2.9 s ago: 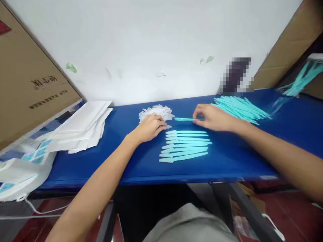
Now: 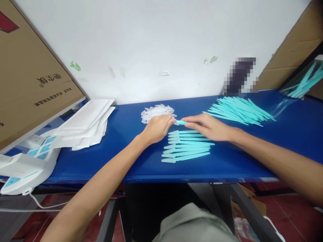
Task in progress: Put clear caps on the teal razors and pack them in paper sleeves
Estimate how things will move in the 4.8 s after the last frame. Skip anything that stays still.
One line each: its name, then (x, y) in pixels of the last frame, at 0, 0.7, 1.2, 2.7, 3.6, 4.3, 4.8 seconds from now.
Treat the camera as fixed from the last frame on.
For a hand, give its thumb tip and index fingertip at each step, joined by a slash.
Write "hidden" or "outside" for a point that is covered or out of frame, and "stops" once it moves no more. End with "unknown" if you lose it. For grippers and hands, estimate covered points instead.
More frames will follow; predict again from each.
teal razor: (192, 124) (190, 132) hidden hidden hidden hidden hidden
clear plastic cap: (177, 122) (175, 130) hidden hidden hidden hidden hidden
bunch of capped teal razors: (187, 147) (187, 147) (185, 142) (187, 118) (192, 112) stops
left hand: (176, 120)/(169, 127) (178, 132)/(174, 127) (181, 158)/(182, 131) (200, 79)/(201, 97) (234, 84)/(215, 96) (197, 80)/(198, 101) (208, 85)/(195, 107)
right hand: (186, 126)/(177, 123) (185, 139)/(180, 131) (191, 153)/(185, 136) (172, 120)/(178, 124) (176, 121)/(185, 125) (172, 122)/(185, 125) (176, 125)/(184, 123)

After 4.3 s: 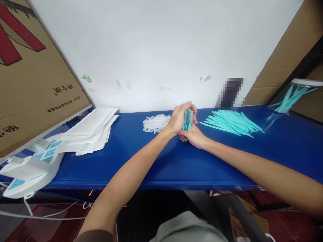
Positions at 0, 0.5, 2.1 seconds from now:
bunch of capped teal razors: (187, 124) (188, 124) (176, 136)
white paper sleeve: (92, 122) (92, 122) (123, 106)
left hand: (193, 97)/(195, 113) (202, 101)/(192, 119) (117, 90)/(123, 94)
right hand: (171, 131)/(184, 134) (175, 133)/(183, 132) (180, 134)/(180, 136)

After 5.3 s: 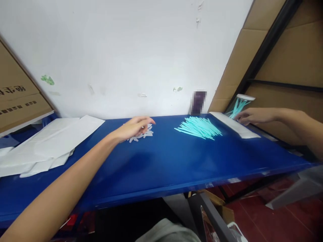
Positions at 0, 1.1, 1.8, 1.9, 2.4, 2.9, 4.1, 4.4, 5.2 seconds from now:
bunch of teal razors: hidden (190, 131) (177, 137) (171, 142) (154, 151) (150, 151) (152, 153) (152, 154) (154, 155)
left hand: (151, 121)/(154, 125) (119, 126)/(118, 130) (131, 129)/(130, 134) (137, 133)/(136, 139) (139, 170)/(140, 166) (156, 200)/(161, 170) (154, 200)/(160, 167) (155, 199)/(160, 167) (155, 195)/(160, 168)
right hand: (239, 117)/(236, 118) (188, 129)/(194, 128) (177, 139)/(181, 140) (171, 146)/(176, 145) (159, 151)/(154, 146) (158, 168)/(149, 158) (162, 154)/(162, 154) (157, 153)/(160, 155) (171, 129)/(174, 129)

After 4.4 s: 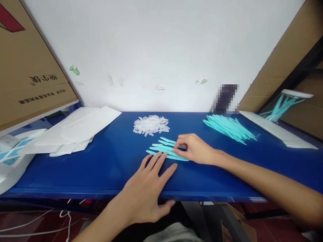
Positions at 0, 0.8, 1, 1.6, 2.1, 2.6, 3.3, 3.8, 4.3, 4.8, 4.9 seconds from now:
bunch of teal razors: hidden hidden hidden (223, 126) (209, 124) (183, 140) (183, 140) (182, 145) (178, 146) (172, 145) (172, 145)
right hand: (173, 150)/(177, 153) (191, 125)/(194, 126) (217, 124)/(225, 123) (218, 124)/(224, 126) (204, 122)/(209, 127) (182, 142)/(193, 145) (182, 140)/(193, 146) (183, 142)/(181, 141) (182, 147)/(178, 143) (173, 144)/(168, 142) (173, 144)/(170, 143)

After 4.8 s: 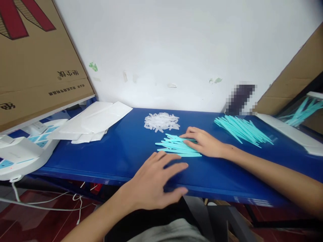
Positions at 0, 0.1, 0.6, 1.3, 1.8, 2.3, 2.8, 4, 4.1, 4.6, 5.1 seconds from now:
teal razor: hidden hidden (197, 126) (192, 127) (182, 135) (182, 138) hidden hidden hidden hidden hidden
teal razor: hidden hidden hidden hidden hidden hidden (188, 131) (195, 128) stops
left hand: (185, 190)/(186, 167) (173, 154)/(174, 152) (160, 116)/(161, 118) (166, 127)/(168, 128) (164, 118)/(165, 117) (163, 117)/(165, 118) (162, 117)/(152, 122) (166, 128)/(166, 130) (168, 129)/(167, 130) (166, 129)/(176, 131) (168, 131)/(168, 132)
right hand: (183, 141)/(178, 138) (183, 140)/(179, 140) (196, 128)/(199, 132) (193, 128)/(192, 130) (184, 136)/(180, 135) (184, 139)/(182, 139) (189, 132)/(189, 133) (193, 131)/(191, 131) (193, 131)/(191, 132) (195, 130)/(192, 127) (195, 131)/(192, 129)

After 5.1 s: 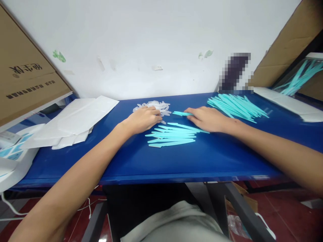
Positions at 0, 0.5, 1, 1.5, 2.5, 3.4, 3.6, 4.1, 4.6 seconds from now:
teal razor: (189, 114) (187, 115) (183, 115) (183, 118) (181, 120) (184, 118) (186, 113) (191, 117) (184, 118)
clear plastic cap: (163, 122) (163, 121) (164, 118) (166, 119) (166, 121) (171, 115) (174, 112) (180, 116) (179, 117)
left hand: (158, 120)/(160, 122) (160, 121)/(161, 123) (163, 120)/(164, 122) (164, 121)/(167, 121) (164, 121)/(167, 122) (170, 114)/(166, 117) (154, 99)/(153, 103) (150, 107)/(144, 114) (148, 115)/(149, 115)
right hand: (187, 116)/(185, 115) (186, 117)/(184, 118) (186, 117)/(179, 114) (186, 117)/(175, 114) (185, 118)/(174, 116) (179, 119)/(169, 115) (185, 115)/(181, 114) (189, 118)/(185, 115) (183, 125)/(185, 129)

